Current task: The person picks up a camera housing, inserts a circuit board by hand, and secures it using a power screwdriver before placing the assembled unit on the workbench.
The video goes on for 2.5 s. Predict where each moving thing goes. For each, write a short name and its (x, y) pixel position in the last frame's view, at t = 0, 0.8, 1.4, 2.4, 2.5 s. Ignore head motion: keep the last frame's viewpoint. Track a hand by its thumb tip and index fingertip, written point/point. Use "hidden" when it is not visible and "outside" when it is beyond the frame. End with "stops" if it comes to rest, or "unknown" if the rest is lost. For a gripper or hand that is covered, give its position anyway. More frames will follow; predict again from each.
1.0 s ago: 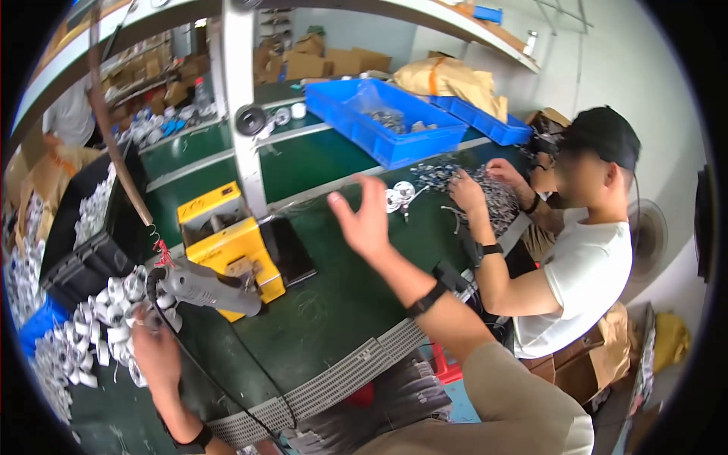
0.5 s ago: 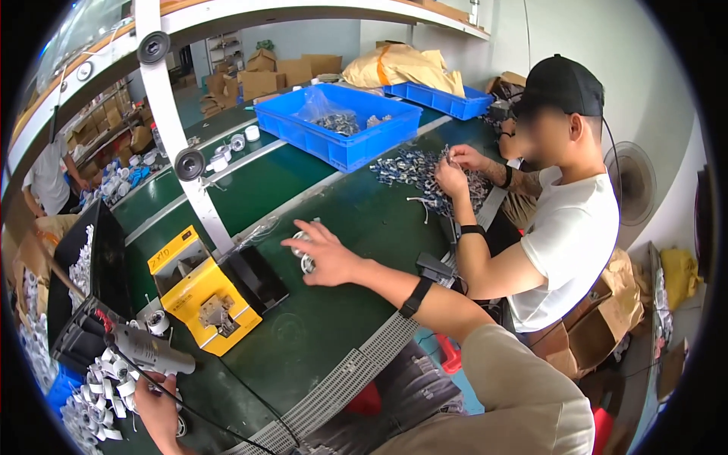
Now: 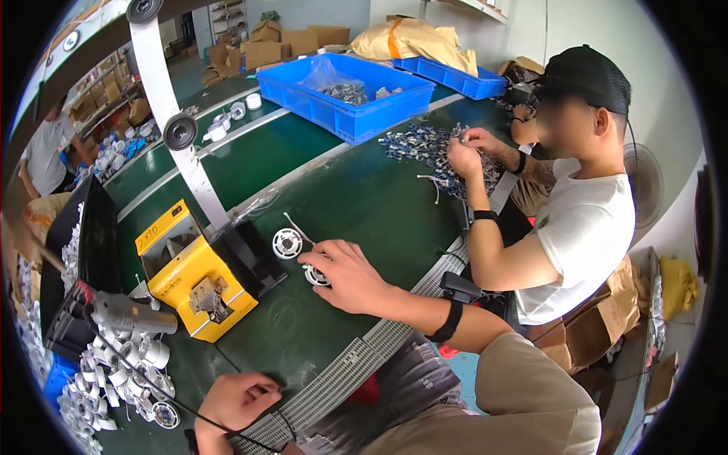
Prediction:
white round camera housing: (317, 273) (226, 361) (226, 356) stops
small circuit board with wire: hidden (256, 336) (261, 354) (249, 350) (249, 350)
left hand: (274, 398)/(271, 392) (213, 340)/(248, 334) (211, 337)/(247, 334) (237, 347)/(234, 315) (237, 348)/(232, 315)
right hand: (323, 287)/(306, 262) (256, 334)/(252, 334) (257, 356)/(266, 352) (258, 347)/(248, 334) (257, 347)/(246, 332)

